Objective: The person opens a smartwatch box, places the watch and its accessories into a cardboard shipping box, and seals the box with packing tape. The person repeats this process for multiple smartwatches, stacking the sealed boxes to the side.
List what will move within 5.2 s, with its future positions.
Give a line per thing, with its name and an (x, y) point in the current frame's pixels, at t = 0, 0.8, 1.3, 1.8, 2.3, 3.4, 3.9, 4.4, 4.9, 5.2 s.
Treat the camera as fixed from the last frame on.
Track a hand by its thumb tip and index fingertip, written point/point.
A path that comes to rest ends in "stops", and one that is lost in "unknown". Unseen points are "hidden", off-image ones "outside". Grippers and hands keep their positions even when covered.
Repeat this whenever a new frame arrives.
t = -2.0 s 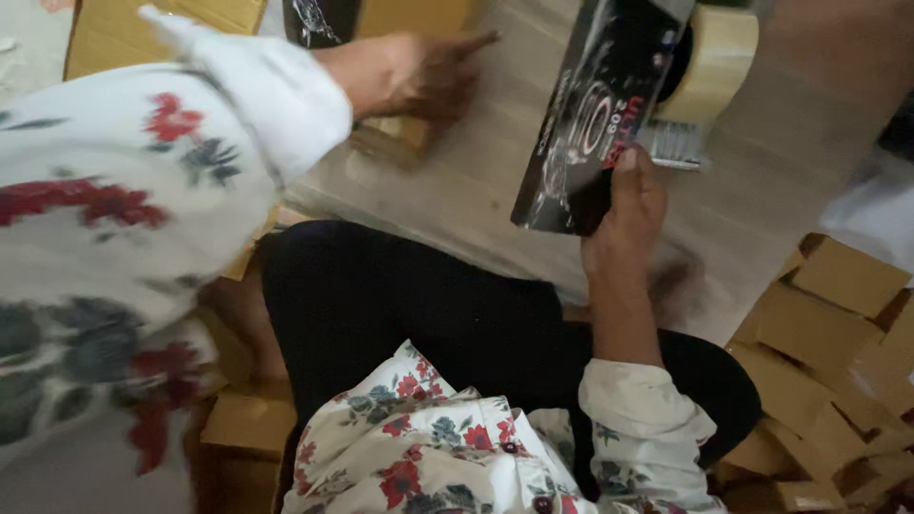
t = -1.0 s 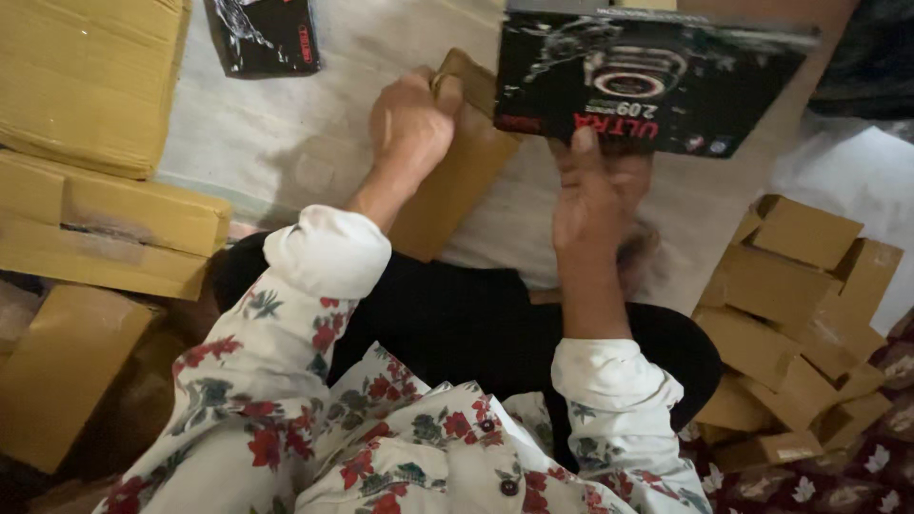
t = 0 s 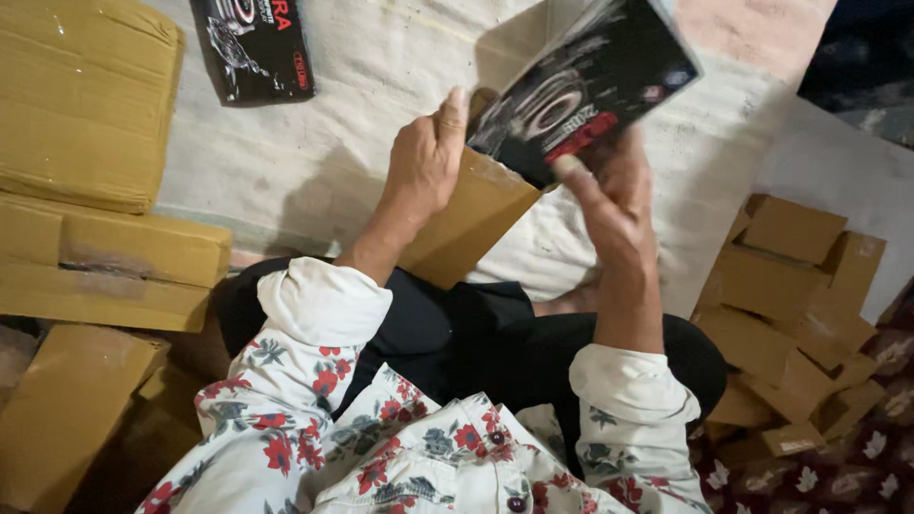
black smartwatch box: (578, 93) (490, 145) (494, 140) hidden hidden hidden hidden hidden hidden hidden
brown cardboard shipping box: (468, 207) (469, 199) (465, 193) (452, 201) (463, 215) (508, 246) (503, 247) (451, 203) (468, 214) (476, 212)
strip of clear packing tape: hidden hidden hidden hidden (633, 139) (585, 175) (561, 185) (457, 130) (471, 190) (483, 197)
left hand: (458, 97)/(455, 140) (459, 88)/(460, 128) (472, 124)/(465, 123) (473, 118)/(454, 126) (511, 158)/(508, 126) (568, 202)/(567, 162) (563, 199)/(559, 162) (462, 130)/(433, 91) (484, 213)/(418, 146) (488, 225)/(449, 167)
right hand: (546, 164)/(583, 101) (539, 155)/(554, 141) (509, 166)/(524, 147) (508, 173)/(532, 154) (626, 126)/(635, 127) (601, 181)/(593, 198) (590, 192)/(587, 212) (585, 203)/(585, 218) (516, 235)/(515, 259) (496, 211)/(490, 242)

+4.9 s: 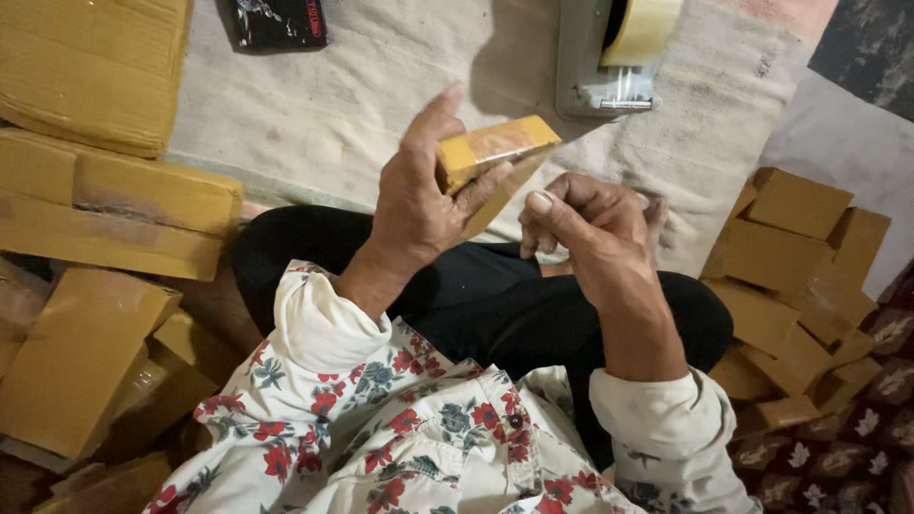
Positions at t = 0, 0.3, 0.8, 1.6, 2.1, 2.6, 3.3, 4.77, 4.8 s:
brown cardboard shipping box: (493, 168) (499, 169) (512, 184) (483, 184) (457, 176) (452, 183) (486, 126) (849, 323) (855, 335)
strip of clear packing tape: (496, 144) (506, 153) (519, 159) (483, 148) (440, 112) hidden hidden hidden hidden
left hand: (507, 171)/(446, 94) (510, 185)/(479, 113) (499, 198)/(513, 122) (451, 194)/(513, 128) (445, 159)/(444, 108) (429, 114)/(377, 89) (485, 151)/(475, 64) (490, 259)/(470, 241) (490, 262)/(471, 243)
right hand: (539, 193)/(535, 220) (518, 170)/(510, 203) (513, 174)/(506, 201) (473, 203)/(482, 214) (468, 206)/(465, 187) (508, 175)/(494, 182) (511, 151)/(531, 146) (856, 361)/(832, 357) (856, 362)/(831, 357)

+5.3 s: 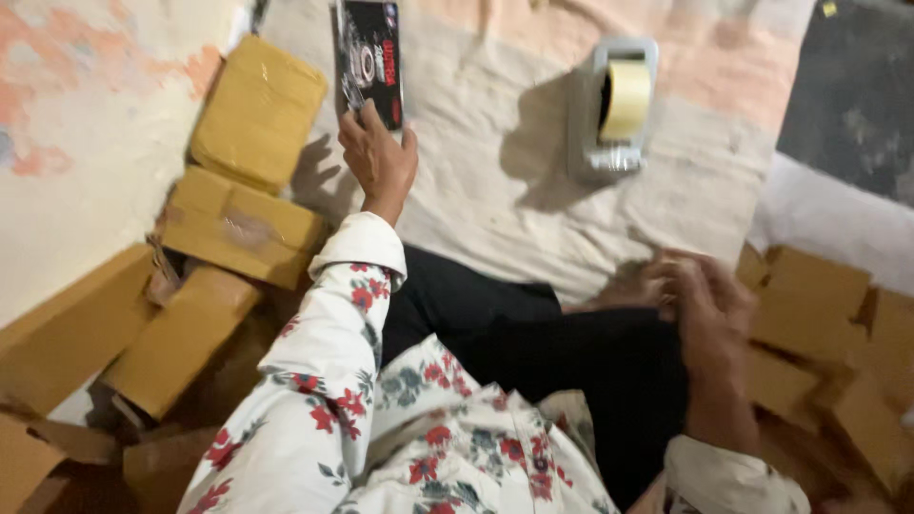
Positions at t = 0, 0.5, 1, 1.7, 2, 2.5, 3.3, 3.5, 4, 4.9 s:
black smartwatch box (printed lid): (370, 64) (384, 54) (477, 126) (477, 126) (477, 126) (477, 126) (477, 126) (477, 126) (477, 126) (539, 86)
brown cardboard shipping box: hidden hidden hidden outside outside outside (511, 227) (504, 230) (494, 234) (439, 227)
left hand: (409, 132)/(370, 104) (432, 113)/(367, 51) (458, 71)/(438, 71) outside outside outside (518, 190)/(507, 175) (507, 186)/(501, 178) (487, 171)/(491, 178) (413, 164)/(438, 176)
right hand: (686, 269)/(670, 261) (537, 207)/(540, 199) (527, 209)/(535, 196) (524, 201)/(534, 193) (521, 209)/(529, 196) (526, 209)/(529, 194) (544, 202)/(531, 205) (547, 197)/(531, 208) (538, 203)/(531, 210) (541, 99)/(542, 100)

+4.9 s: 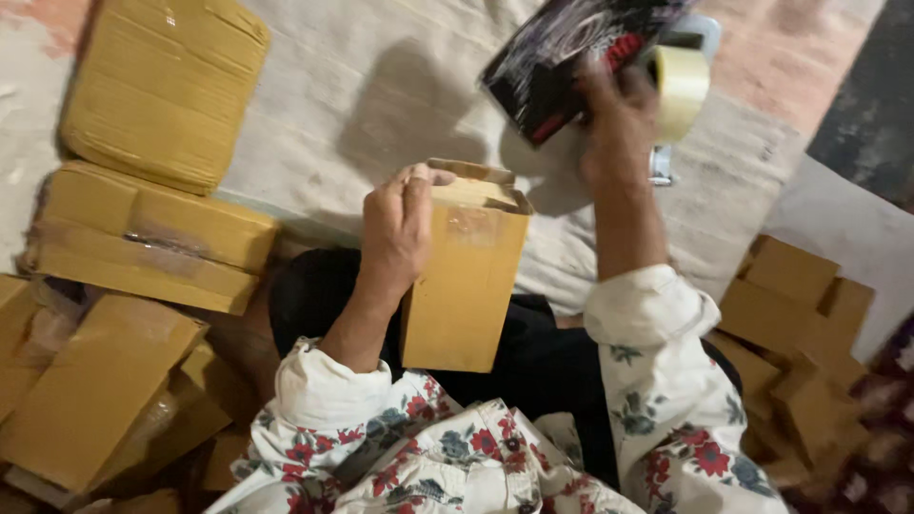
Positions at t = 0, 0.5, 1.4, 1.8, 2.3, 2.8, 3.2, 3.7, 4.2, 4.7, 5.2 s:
black smartwatch box (printed lid): (586, 50) (585, 178) (553, 147) (573, 143) (584, 160) (540, 136) (561, 169) (564, 133) (580, 169) (535, 147) (542, 143)
white tray with watch and orange strap: hidden hidden (568, 150) (566, 144) (546, 155) (538, 148) (564, 188) (586, 144) (589, 174) (572, 179) (595, 177)
brown cardboard shipping box: (463, 274) (504, 314) (454, 76) stops
left hand: (422, 167)/(448, 175) (504, 194)/(505, 203) (562, 193)/(558, 138) (525, 129)/(533, 146) (573, 184)/(506, 90) (556, 179)/(499, 57) (504, 212)/(492, 211) (565, 184)/(543, 172) (568, 198)/(550, 190) (532, 170)/(539, 117) (522, 161)/(540, 133)
right hand: (586, 72)/(583, 68) (582, 210)/(580, 184) (587, 181)/(574, 167) (609, 177)/(584, 181) (582, 187)/(579, 178) (591, 187)/(592, 169) (562, 188)/(613, 163) (596, 176)/(633, 128) (569, 181)/(613, 140) (637, 189)/(602, 165) (623, 182)/(615, 160)

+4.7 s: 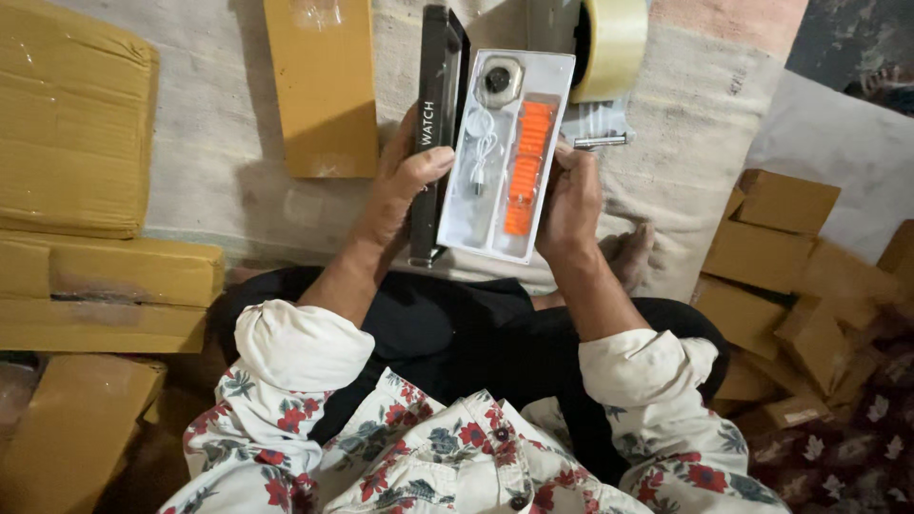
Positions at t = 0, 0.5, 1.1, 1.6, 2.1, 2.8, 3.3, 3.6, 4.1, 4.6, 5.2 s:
black smartwatch box (printed lid): (436, 136) (442, 129) (414, 104) (414, 104) (414, 104) (407, 93) (440, 95) (464, 121) (446, 99) (391, 79) (468, 129)
white tray with watch and orange strap: (506, 154) (526, 148) (542, 127) (519, 111) (509, 106) (606, 117) (530, 131) (514, 141) (492, 149) (588, 87) (498, 162)
left hand: (449, 157)/(451, 97) (436, 150)/(457, 114) (486, 160)/(492, 140) (446, 139)/(468, 144) (440, 128)/(453, 140) (440, 143)/(405, 81) (428, 125)/(443, 82) (447, 150)/(472, 91) (410, 122)/(442, 102) (345, 74)/(397, 64) (449, 169)/(454, 87)
right hand: (572, 152)/(534, 133) (553, 148)/(543, 126) (547, 142)/(600, 106) (412, 254)/(445, 154) (448, 196)/(515, 116) (647, 117)/(649, 92) (567, 135)/(562, 110) (536, 134)/(531, 111) (529, 144)/(518, 124) (620, 133)/(618, 115) (507, 152)/(508, 121)

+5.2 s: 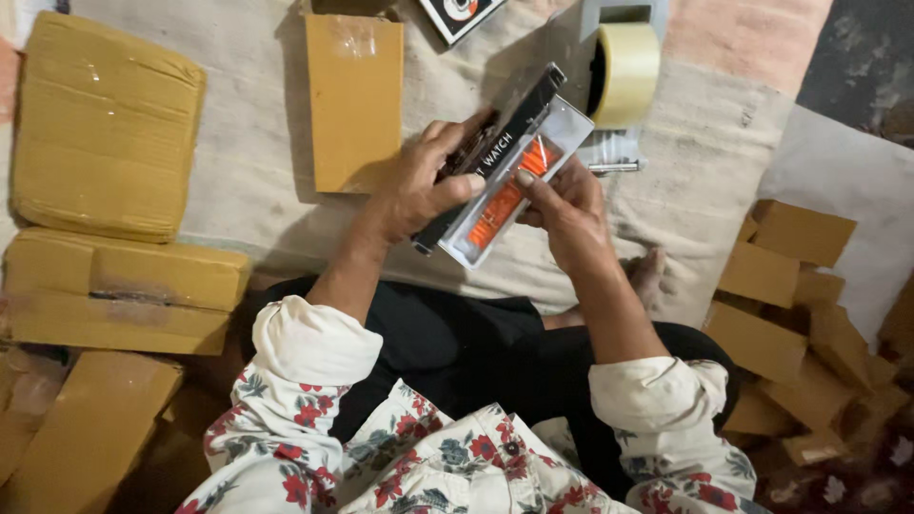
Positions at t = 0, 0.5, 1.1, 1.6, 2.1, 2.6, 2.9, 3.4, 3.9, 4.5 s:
black smartwatch box (printed lid): (488, 154) (526, 138) (477, 216) (657, 109) (604, 102) (611, 118) (528, 140) (481, 167) (469, 159) hidden
brown cardboard shipping box: (356, 100) (356, 100) (355, 94) (442, 177) (451, 228) (458, 245) (459, 245) (454, 225) (461, 223) (462, 224)
left hand: (469, 191)/(476, 115) (528, 231)/(514, 118) (407, 136)/(297, 48) (454, 99)/(397, 73) (443, 121)/(443, 138) (449, 116)/(460, 153) (441, 118)/(459, 144) (451, 144)/(422, 108) (431, 146)/(426, 154) (447, 122)/(443, 137)
right hand: (526, 176)/(527, 147) (547, 169)/(516, 153) (483, 204)/(503, 174) (635, 133)/(647, 108) (572, 145)/(604, 110) (591, 154)/(642, 81) (514, 189)/(593, 92) (485, 195)/(483, 155) (488, 178)/(508, 157) (508, 152)/(508, 140)

